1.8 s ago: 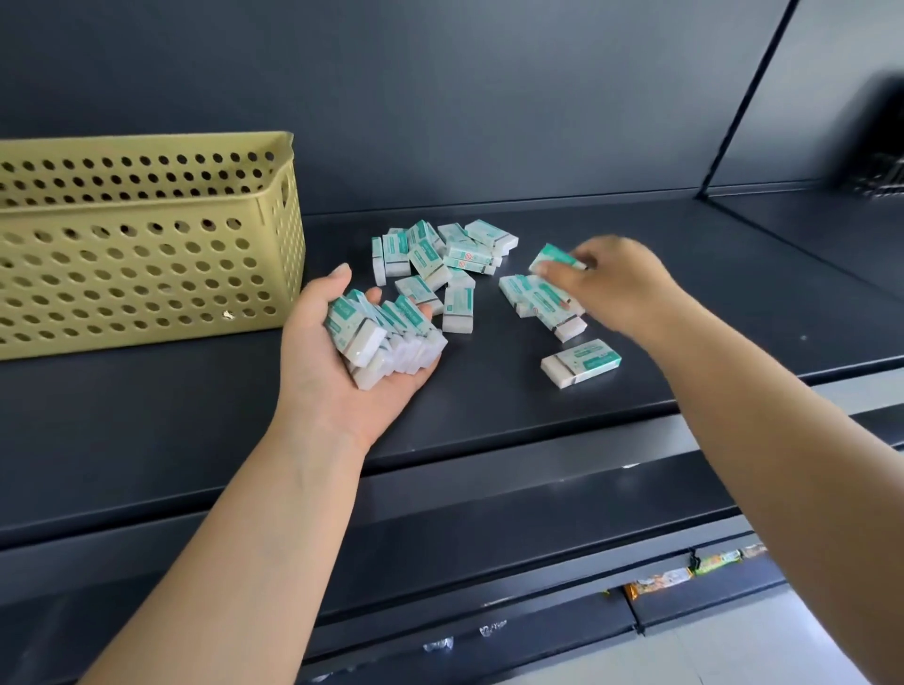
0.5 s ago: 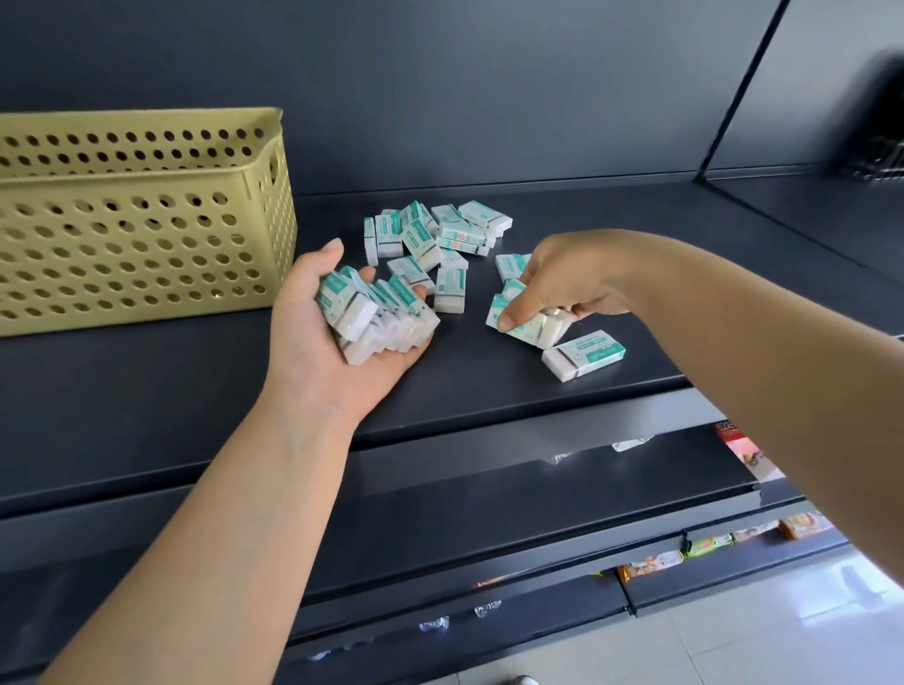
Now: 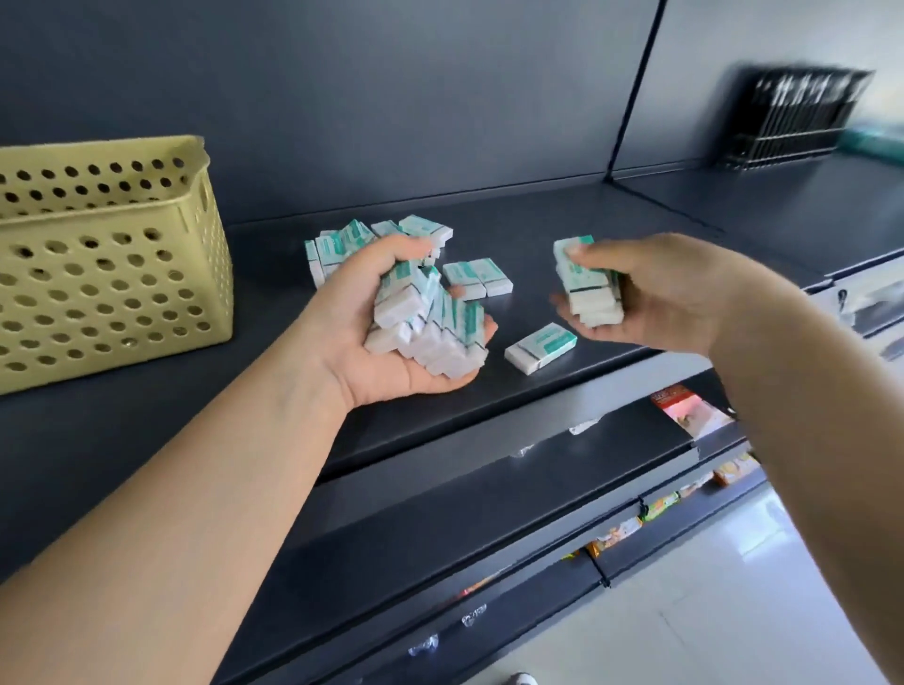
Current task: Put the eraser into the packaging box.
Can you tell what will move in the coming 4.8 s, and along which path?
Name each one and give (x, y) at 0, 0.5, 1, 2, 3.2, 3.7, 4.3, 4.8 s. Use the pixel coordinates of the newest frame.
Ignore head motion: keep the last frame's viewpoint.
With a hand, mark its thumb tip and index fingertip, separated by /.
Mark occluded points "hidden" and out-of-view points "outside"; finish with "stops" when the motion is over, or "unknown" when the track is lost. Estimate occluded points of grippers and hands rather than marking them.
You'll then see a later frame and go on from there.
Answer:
bunch of white and teal erasers: (427, 322) (457, 326) (463, 318) outside (824, 199) (845, 199) stops
small bunch of white and teal erasers: (589, 282) (572, 317) (567, 307) outside outside outside outside hidden
left hand: (447, 251)/(463, 278) (486, 264)/(502, 295) (475, 239)/(508, 279) outside (873, 169)/(836, 167) (892, 142)/(856, 163) outside/(897, 146) outside
right hand: (564, 253)/(559, 261) (546, 295)/(543, 298) (546, 285)/(545, 290) outside outside/(890, 155) outside outside outside

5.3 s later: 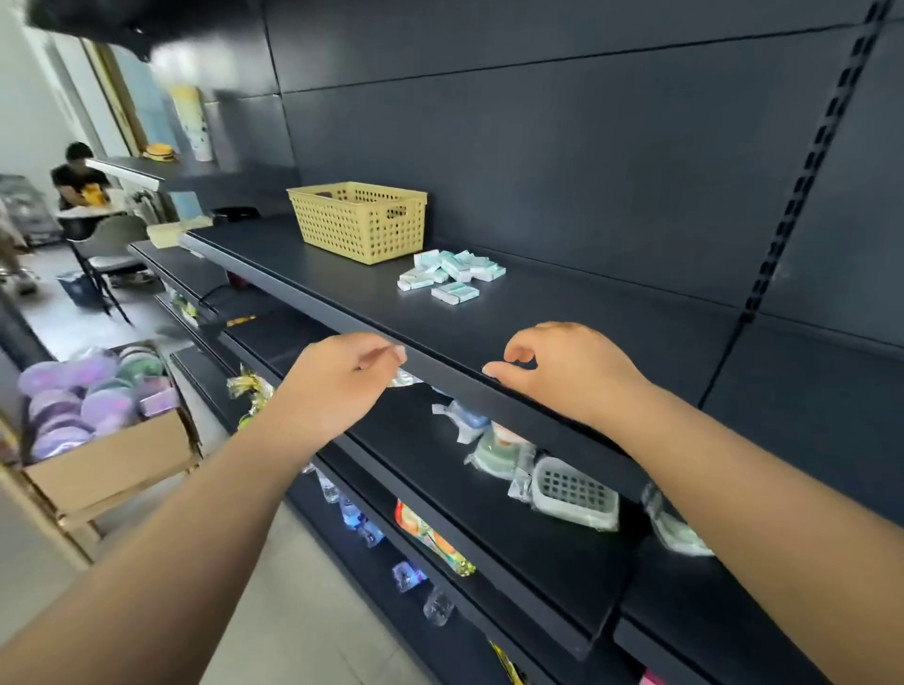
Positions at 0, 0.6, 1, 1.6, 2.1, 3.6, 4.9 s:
handful of white and teal erasers: (455, 292) (455, 292) (436, 252) (384, 258) (370, 265) (381, 260) (383, 257)
left hand: (401, 342)/(411, 360) (412, 254)/(415, 261) (428, 224)/(438, 248) (399, 232)/(408, 257) (380, 244)/(392, 262) (381, 245)/(409, 249) (388, 242)/(404, 244)
right hand: (481, 358)/(499, 356) (428, 291)/(465, 275) (404, 256)/(440, 238) (390, 281)/(428, 258) (391, 281)/(409, 254) (426, 282)/(455, 251) (399, 282)/(437, 259)

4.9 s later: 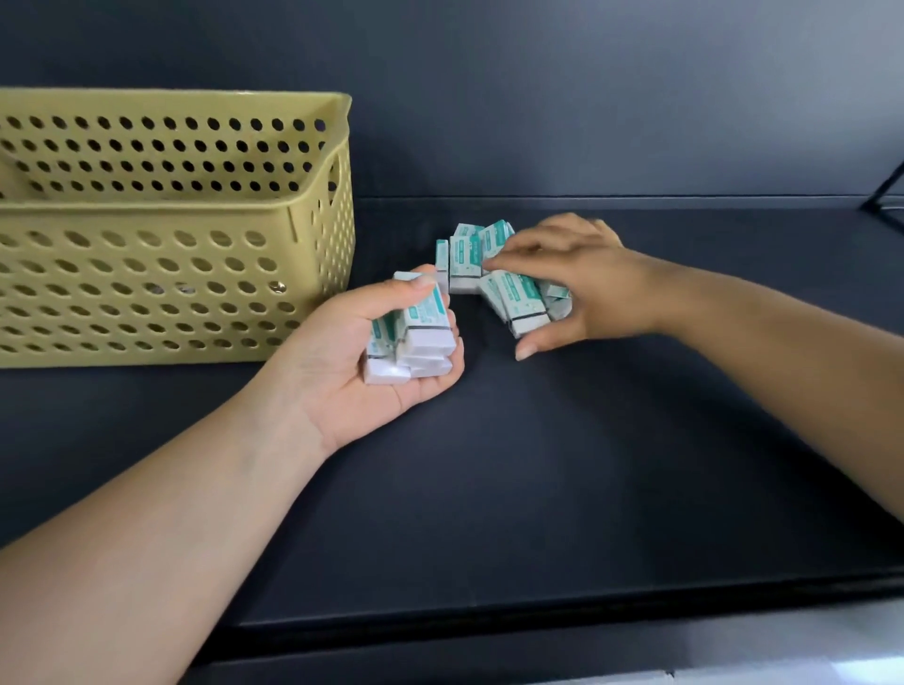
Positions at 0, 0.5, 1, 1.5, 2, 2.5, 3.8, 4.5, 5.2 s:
handful of white and teal erasers: (411, 332) (418, 331) (406, 323) (411, 320) (405, 314) (355, 315) (347, 304) (385, 290) (410, 283)
left hand: (444, 291)/(459, 272) (394, 219)/(473, 256) (432, 267)/(461, 273) (433, 282)/(460, 259) (443, 282)/(449, 255) (363, 266)/(385, 250) (356, 238)/(382, 262) (397, 228)/(426, 250) (424, 241)/(456, 246)
right hand: (508, 378)/(472, 263) (412, 322)/(430, 247) (383, 377)/(376, 231) (478, 290)/(472, 195) (422, 297)/(401, 225) (450, 284)/(432, 205) (425, 259)/(402, 161) (491, 280)/(466, 214) (497, 276)/(470, 197)

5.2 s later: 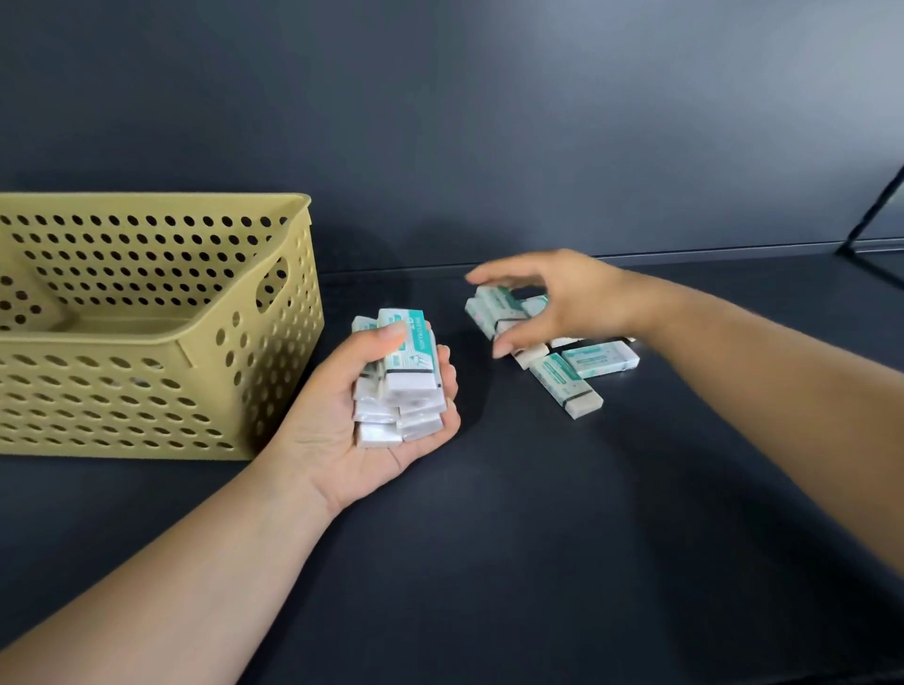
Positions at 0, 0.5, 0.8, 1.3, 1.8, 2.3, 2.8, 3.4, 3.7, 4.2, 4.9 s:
handful of white and teal erasers: (400, 379) (414, 391) (413, 390) (417, 383) (423, 377) (418, 368) (423, 369) (424, 373) (427, 374) (421, 367) (420, 364)
stack of white and teal erasers: hidden hidden hidden hidden hidden (497, 333) (559, 320) (590, 288) (591, 302) (581, 293) (556, 287)
few white and teal erasers: (499, 315) (572, 375) (570, 382) (492, 351) (465, 350) hidden hidden hidden hidden hidden hidden
left hand: (410, 348)/(444, 334) (422, 355)/(458, 340) (422, 346)/(463, 335) (420, 332)/(491, 331) (420, 334)/(484, 331) (416, 336)/(459, 325) (416, 336)/(468, 325) (414, 343)/(464, 320) (423, 351)/(465, 334) (416, 343)/(463, 326) (416, 343)/(463, 321)
right hand: (488, 350)/(457, 274) (562, 428)/(521, 338) (548, 435)/(508, 349) (467, 422)/(423, 287) (468, 420)/(438, 272) (495, 364)/(461, 305) (541, 355)/(516, 285) (577, 323)/(553, 262) (580, 349)/(554, 281) (574, 332)/(550, 282) (553, 333)/(529, 273)

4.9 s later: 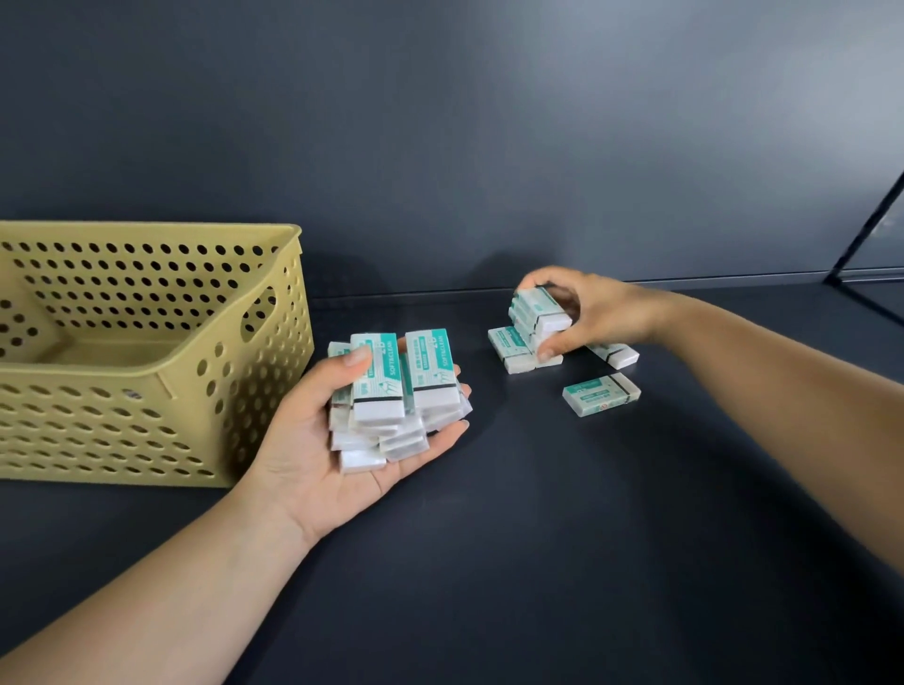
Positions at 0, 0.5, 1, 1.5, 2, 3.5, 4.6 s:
stack of white and teal erasers: (538, 318) (549, 312) (509, 325) (512, 328) (516, 332) (516, 332) (518, 320)
white and teal eraser: (600, 394) (600, 394) (600, 394) (600, 394) (601, 397) (614, 329) hidden
left hand: (387, 379)/(442, 353) (382, 376)/(438, 349) (384, 376)/(434, 353) (381, 382)/(429, 354) (392, 392)/(437, 361) (393, 386)/(428, 344) (382, 334)/(407, 331)
right hand: (540, 361)/(516, 301) (541, 355)/(522, 285) (511, 369)/(488, 295) (515, 375)/(490, 280) (591, 424)/(570, 390) (593, 366)/(582, 324) (495, 283)/(504, 236)

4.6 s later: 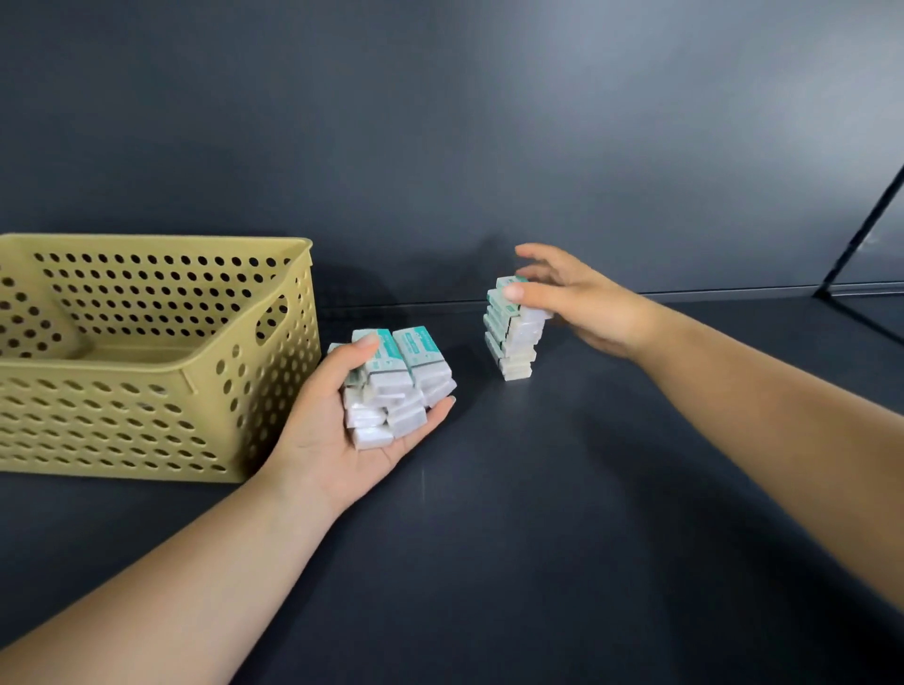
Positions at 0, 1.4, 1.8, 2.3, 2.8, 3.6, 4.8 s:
handful of white and teal erasers: (395, 384) (339, 409) (326, 400) (344, 398) (364, 382) (417, 321) outside
stack of white and teal erasers: (514, 328) (489, 312) (472, 304) (449, 297) (483, 293) (490, 286) outside
left hand: (387, 340)/(410, 338) (322, 363)/(376, 358) (310, 355)/(363, 351) (318, 356)/(381, 347) (355, 343)/(389, 338) (404, 288)/(421, 281) outside
right hand: (493, 294)/(502, 250) (496, 273)/(543, 282) (478, 258)/(517, 268) (443, 261)/(480, 257) (501, 246)/(512, 267) (514, 255)/(505, 281) outside

